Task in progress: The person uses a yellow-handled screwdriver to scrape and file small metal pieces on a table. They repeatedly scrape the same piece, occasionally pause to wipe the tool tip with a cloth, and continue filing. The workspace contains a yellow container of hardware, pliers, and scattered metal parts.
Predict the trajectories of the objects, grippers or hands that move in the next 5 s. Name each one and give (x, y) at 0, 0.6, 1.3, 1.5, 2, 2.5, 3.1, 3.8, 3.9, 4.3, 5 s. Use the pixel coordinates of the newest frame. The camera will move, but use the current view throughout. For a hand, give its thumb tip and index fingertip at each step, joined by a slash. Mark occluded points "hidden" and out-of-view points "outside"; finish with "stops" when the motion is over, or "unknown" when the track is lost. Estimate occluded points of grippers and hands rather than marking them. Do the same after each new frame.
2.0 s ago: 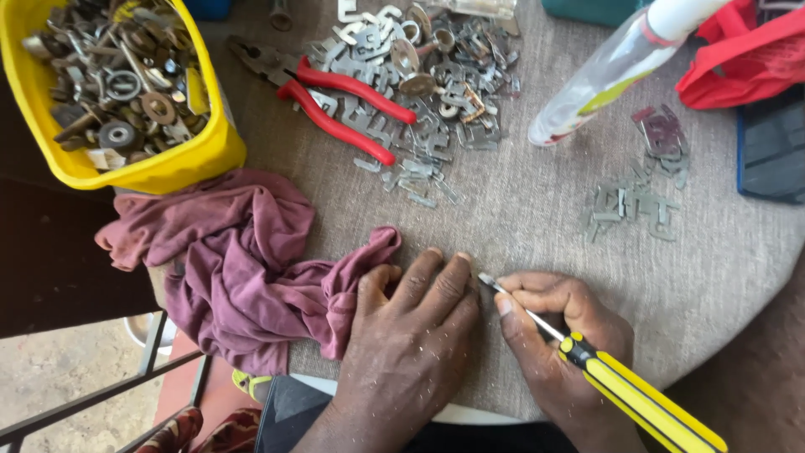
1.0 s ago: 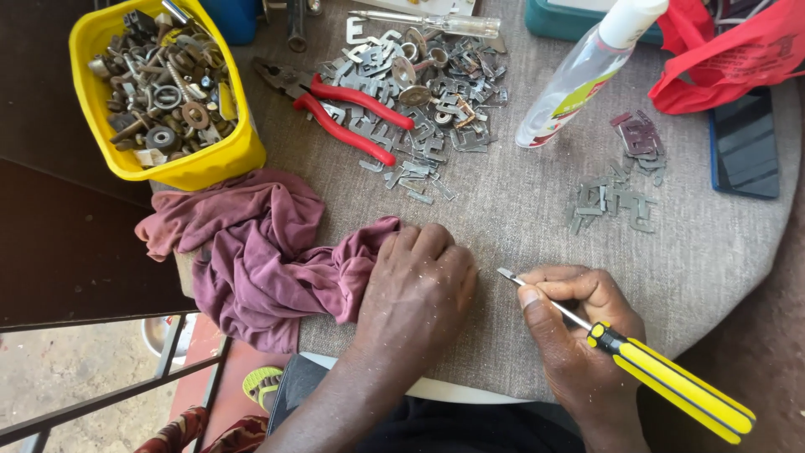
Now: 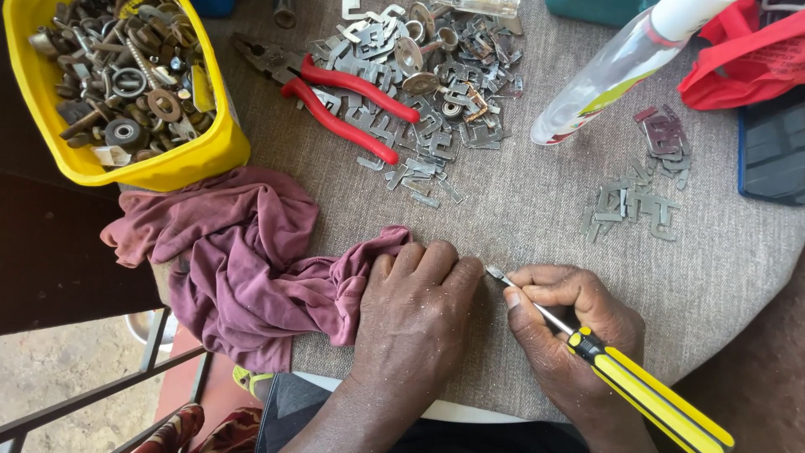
yellow and black screwdriver: (604, 360) (623, 353) (598, 356) (602, 360) (598, 362) (624, 355) (673, 369) (620, 376) (618, 371) (614, 369) (608, 357)
left hand: (473, 289)/(469, 282) (475, 283)/(469, 286) (479, 280)/(472, 288) stops
right hand: (508, 294)/(527, 302) (523, 294)/(539, 298) (508, 290)/(523, 298) (508, 292)/(525, 299) (505, 294)/(521, 300) (522, 285)/(534, 290) (564, 294)/(588, 301) (516, 311)/(532, 317) (515, 310)/(530, 314) (515, 309)/(525, 312) (512, 298)/(522, 301)

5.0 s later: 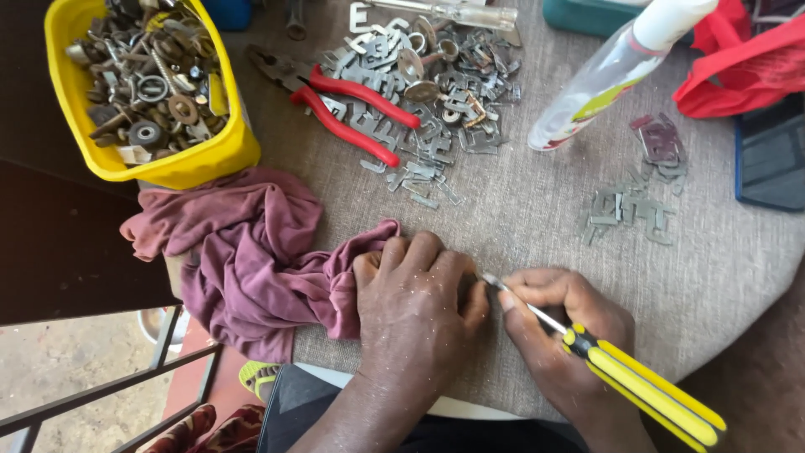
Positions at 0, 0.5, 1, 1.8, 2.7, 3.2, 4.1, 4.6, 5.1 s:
yellow and black screwdriver: (597, 355) (676, 380) (670, 370) (614, 394) (711, 428) (717, 439) (720, 435) (699, 424) (701, 422)
small flat metal strip: (479, 276) (489, 283) (500, 291) (494, 290) hidden hidden (378, 242) hidden hidden
left hand: (478, 278)/(461, 279) (488, 285)/(470, 282) (482, 307)/(487, 303) (486, 290)/(491, 293) (497, 305)/(461, 309) (489, 300)/(528, 278) (407, 222)/(424, 196) (418, 220)/(419, 226) (392, 234)/(412, 225)
right hand: (505, 296)/(514, 299) (567, 302)/(586, 307) (563, 298)/(582, 305) (518, 327)/(528, 329) (616, 330)/(634, 335) (624, 339)/(638, 339) (629, 343)/(644, 345) (610, 333)/(627, 338) (608, 331)/(630, 338)

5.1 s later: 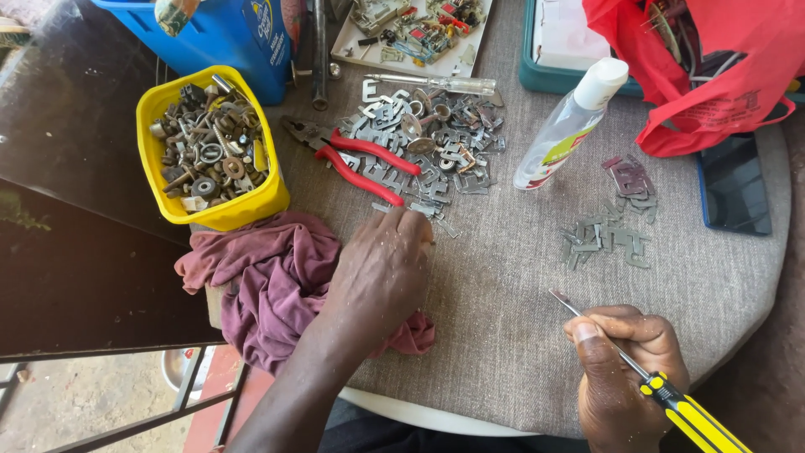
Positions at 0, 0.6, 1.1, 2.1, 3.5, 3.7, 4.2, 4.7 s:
yellow and black screwdriver: (668, 398) (666, 399) (604, 383) (586, 372) (569, 362) (581, 366) (643, 375) (647, 386)
small flat metal strip: hidden (488, 311) (483, 310) (477, 303) (476, 300) (476, 304) (476, 304) hidden
left hand: (402, 252)/(419, 245) (452, 326)/(474, 293) (488, 344)/(484, 325) (487, 345)/(481, 316) (482, 340)/(480, 328) (481, 346)/(474, 332) (487, 349)/(482, 332) (483, 320)/(474, 326)
right hand: (586, 326)/(605, 331) (576, 326)/(594, 334) (520, 328)/(532, 330) (507, 324)/(516, 327) (491, 319)/(495, 316) (499, 321)/(505, 318) (547, 319)/(560, 318) (552, 322)/(567, 324)

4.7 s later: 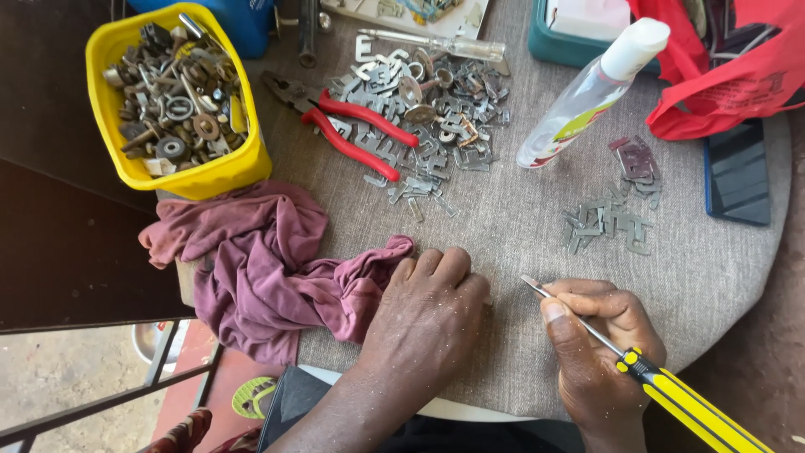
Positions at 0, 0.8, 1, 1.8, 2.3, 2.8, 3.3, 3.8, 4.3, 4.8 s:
yellow and black screwdriver: (650, 376) (646, 374) (645, 375) (628, 371) (609, 357) (591, 362) (586, 361) (587, 351) stops
left hand: (479, 302)/(468, 309) (467, 304)/(470, 301) (471, 299)/(457, 306) (468, 315)/(476, 298) (481, 311)/(486, 281) (486, 312)/(489, 284) (482, 312)/(485, 281) (481, 316)/(485, 279) (477, 307)/(485, 278) (478, 311)/(486, 278)
right hand: (552, 307)/(568, 309) (552, 304)/(567, 303) (551, 304)/(563, 304) (538, 313)/(548, 315) (526, 301)/(535, 304) (511, 302)/(527, 307) (509, 299)/(521, 308) (507, 297)/(518, 304) stops

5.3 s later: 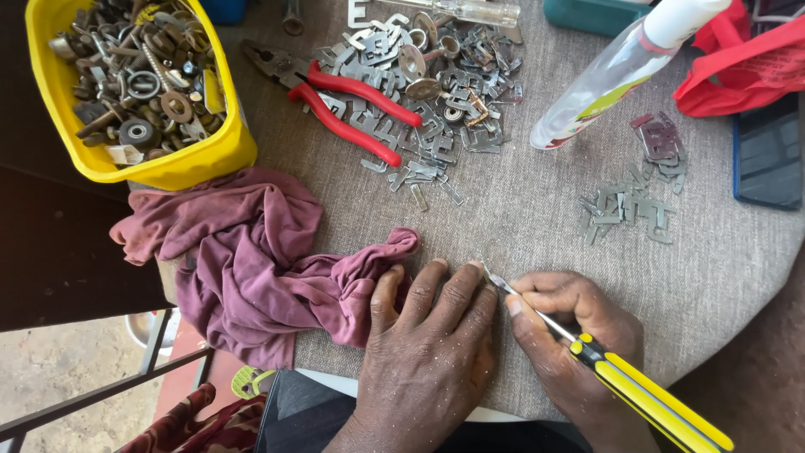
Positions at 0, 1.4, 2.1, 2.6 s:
yellow and black screwdriver: (602, 362) (598, 344) (604, 349) (614, 350)
right hand: (511, 304)/(523, 308) (505, 288)/(518, 290) (508, 291)/(520, 297) (516, 294)/(530, 298)

